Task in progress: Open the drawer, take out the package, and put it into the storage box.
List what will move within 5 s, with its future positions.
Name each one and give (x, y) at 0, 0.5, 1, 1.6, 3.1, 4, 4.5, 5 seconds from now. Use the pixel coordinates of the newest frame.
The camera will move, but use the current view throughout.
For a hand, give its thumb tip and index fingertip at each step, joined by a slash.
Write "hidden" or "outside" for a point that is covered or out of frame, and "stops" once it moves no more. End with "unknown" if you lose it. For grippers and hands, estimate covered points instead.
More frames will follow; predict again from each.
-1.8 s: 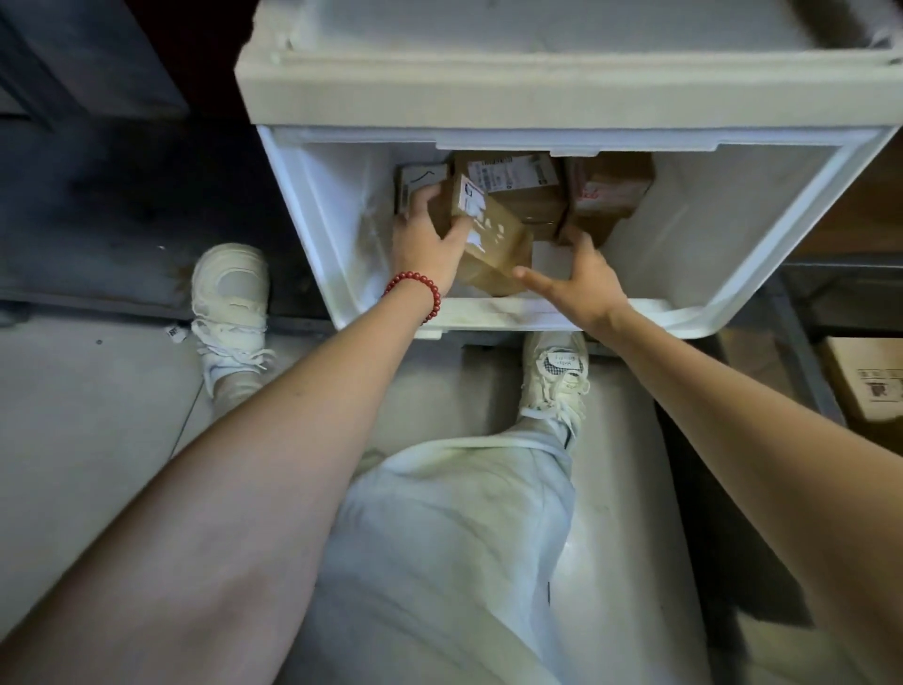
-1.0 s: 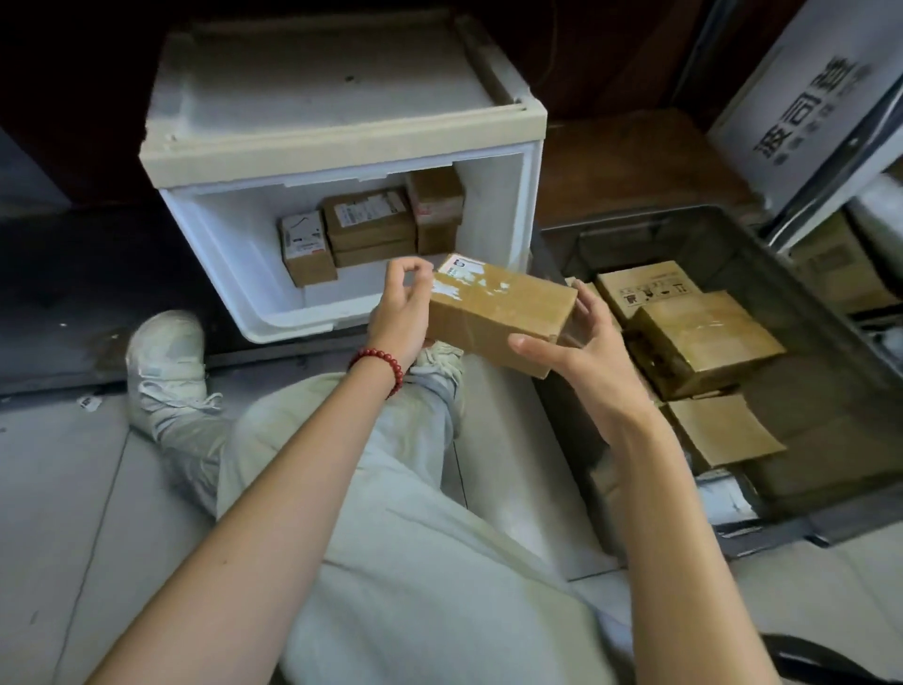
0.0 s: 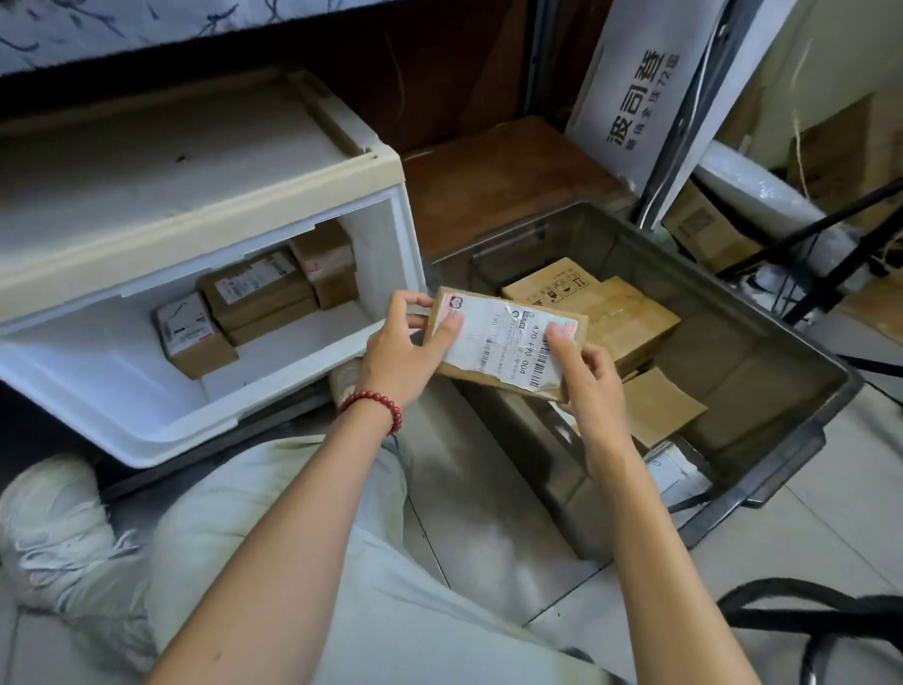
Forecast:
narrow cardboard box with torn label: (505, 343) (570, 317) (485, 316) (478, 299) stops
cardboard box with check-marked label: (195, 335) (195, 335) (195, 335) (195, 335) (185, 322) (191, 338) (304, 356) (421, 398)
left hand: (457, 306)/(432, 300) (510, 291)/(502, 265) (465, 291)/(458, 270) (381, 355)/(364, 325) (231, 333)/(203, 322) (222, 337)/(183, 317) (327, 356)/(277, 329) (380, 344)/(368, 349)
right hand: (550, 331)/(556, 340) (587, 332)/(607, 348) (507, 321)/(522, 315) (460, 311)/(463, 288) (286, 347)/(293, 335) (286, 344)/(298, 325) (345, 339)/(365, 314) (458, 374)/(477, 353)

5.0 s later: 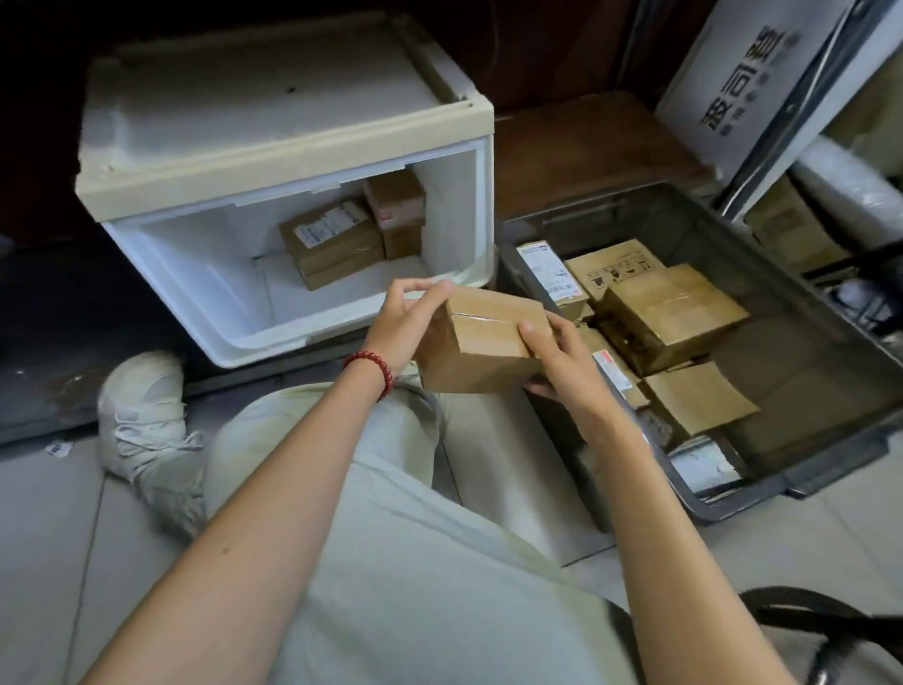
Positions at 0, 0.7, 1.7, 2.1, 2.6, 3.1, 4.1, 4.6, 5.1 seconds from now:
cardboard box with check-marked label: (480, 340) (532, 312) (589, 290) (632, 287) (615, 339) (593, 338) (607, 332) stops
left hand: (455, 277)/(440, 285) (492, 289)/(482, 273) (564, 256)/(552, 275) (604, 275)/(591, 246) (620, 326)/(603, 288) (597, 319)/(567, 291) (343, 269)/(314, 246) (331, 272)/(318, 235) (304, 265)/(298, 241)
right hand: (522, 319)/(540, 307) (566, 296)/(587, 309) (643, 292)/(625, 330) (662, 311)/(698, 315) (622, 355)/(643, 377) (616, 342)/(624, 368) (379, 276)/(397, 247) (347, 270)/(345, 235) (331, 265)/(344, 229)

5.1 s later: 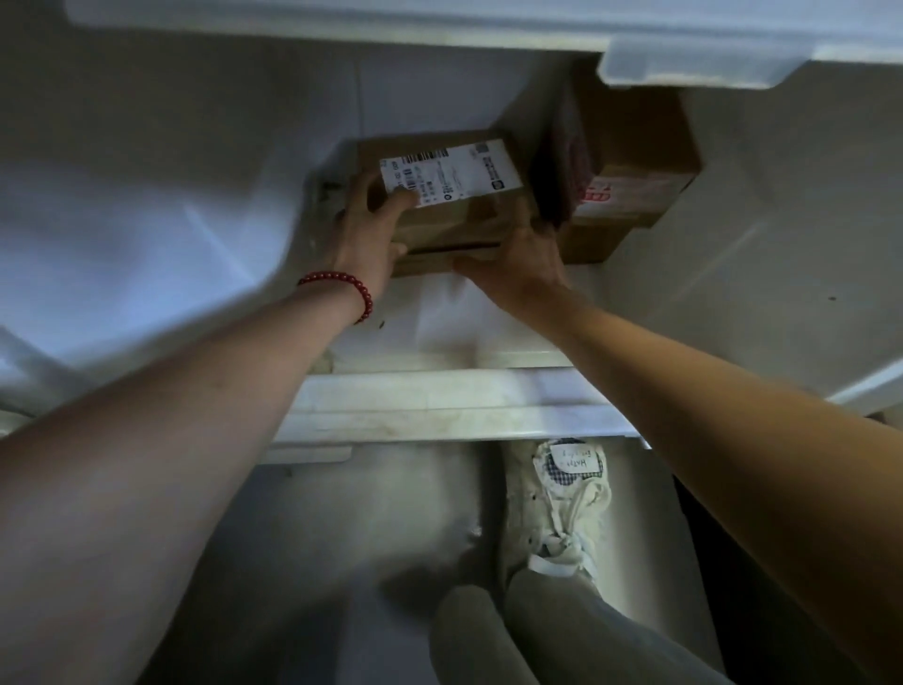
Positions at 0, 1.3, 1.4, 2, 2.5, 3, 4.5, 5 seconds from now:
larger cardboard box with white label: (444, 198) (654, 412) (787, 539) outside outside outside outside outside
left hand: (400, 237)/(405, 187) (627, 631)/(446, 295) unknown
right hand: (451, 257)/(497, 189) outside unknown

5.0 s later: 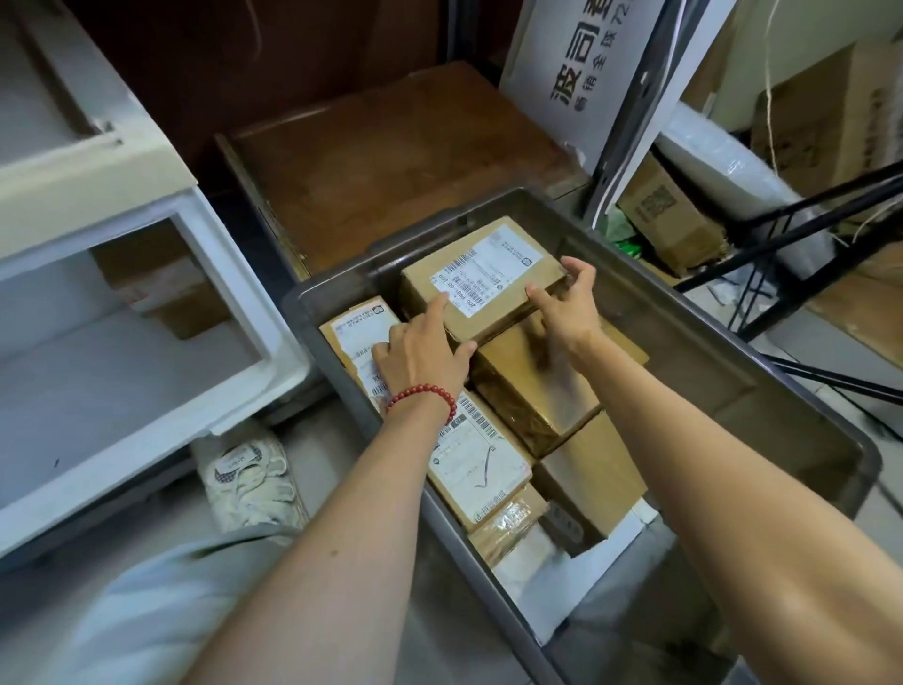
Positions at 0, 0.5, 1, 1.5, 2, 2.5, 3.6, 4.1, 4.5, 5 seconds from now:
cardboard box with red-printed tape: (147, 263) (147, 263) (147, 263) (147, 263) (147, 263) (128, 265) (103, 493) (208, 615) (212, 684) (190, 643)
left hand: (471, 333)/(441, 284) (441, 347)/(410, 296) (120, 463)/(60, 401) outside (32, 429)/outside (86, 364)/(40, 329) outside outside/(132, 549) outside/(157, 571) (131, 666)/(84, 560)
right hand: (531, 285)/(559, 263) (462, 311)/(485, 266) (217, 385)/(233, 310) (70, 461)/(97, 359) (127, 374)/(141, 301) (115, 312)/(134, 247) (116, 533)/(154, 395) (254, 575)/(324, 454) (222, 648)/(295, 535) (262, 581)/(340, 456)

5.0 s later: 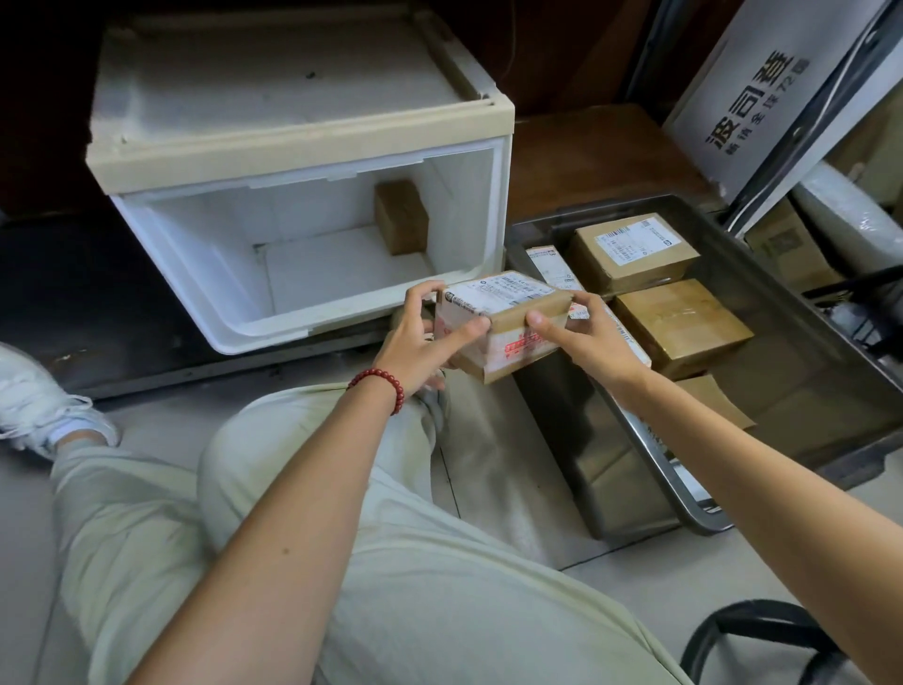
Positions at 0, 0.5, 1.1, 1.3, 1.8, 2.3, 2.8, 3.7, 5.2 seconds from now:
cardboard box with red-printed tape: (502, 323) (559, 296) (722, 341) (747, 387) (758, 403) (695, 442) (689, 443) (673, 442) (673, 442)
left hand: (485, 317)/(448, 285) (535, 275)/(489, 266) (671, 287)/(645, 284) (736, 375)/(701, 305) (737, 373)/(713, 364) (709, 403)/(694, 396) (683, 401)/(682, 391) (491, 300)/(482, 273) (336, 252)/(318, 230)
right hand: (525, 321)/(556, 292) (596, 273)/(610, 265) (735, 328)/(754, 300) (767, 344)/(772, 330) (757, 358)/(738, 396) (701, 396)/(695, 423) (675, 420)/(672, 433) (591, 309)/(600, 288) (387, 238)/(407, 199)

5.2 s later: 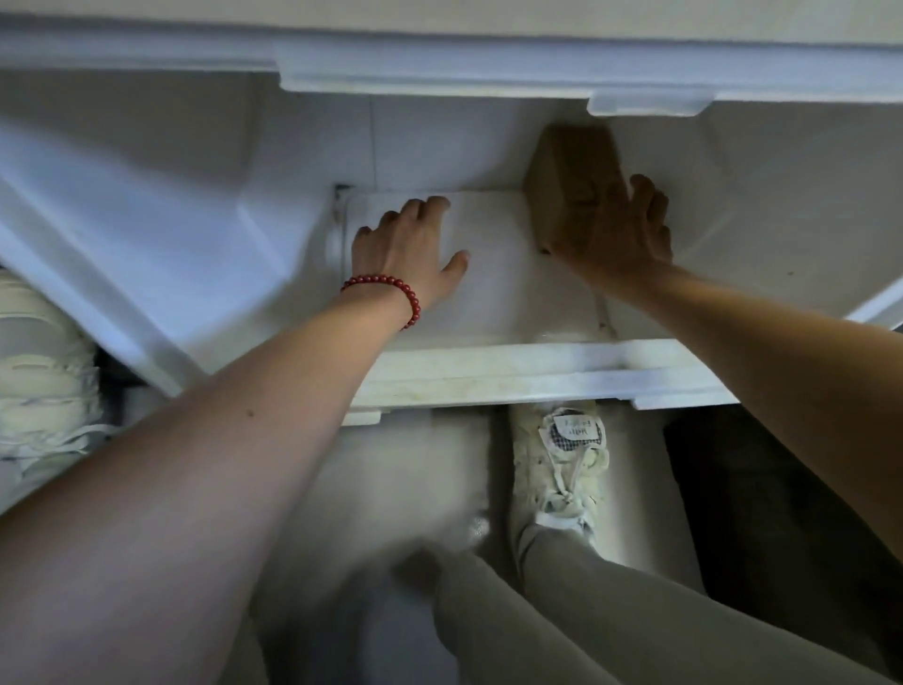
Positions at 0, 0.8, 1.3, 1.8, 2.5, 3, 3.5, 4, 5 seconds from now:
small brown box with wraparound label: (571, 188) (551, 210) (586, 343) (722, 514) (694, 404) (615, 335) (749, 428) outside hidden
left hand: (464, 245)/(442, 194) (464, 251)/(440, 193) (566, 452)/(527, 191) unknown
right hand: (555, 233)/(613, 166) (549, 236)/(589, 198) (720, 447)/(698, 325) unknown

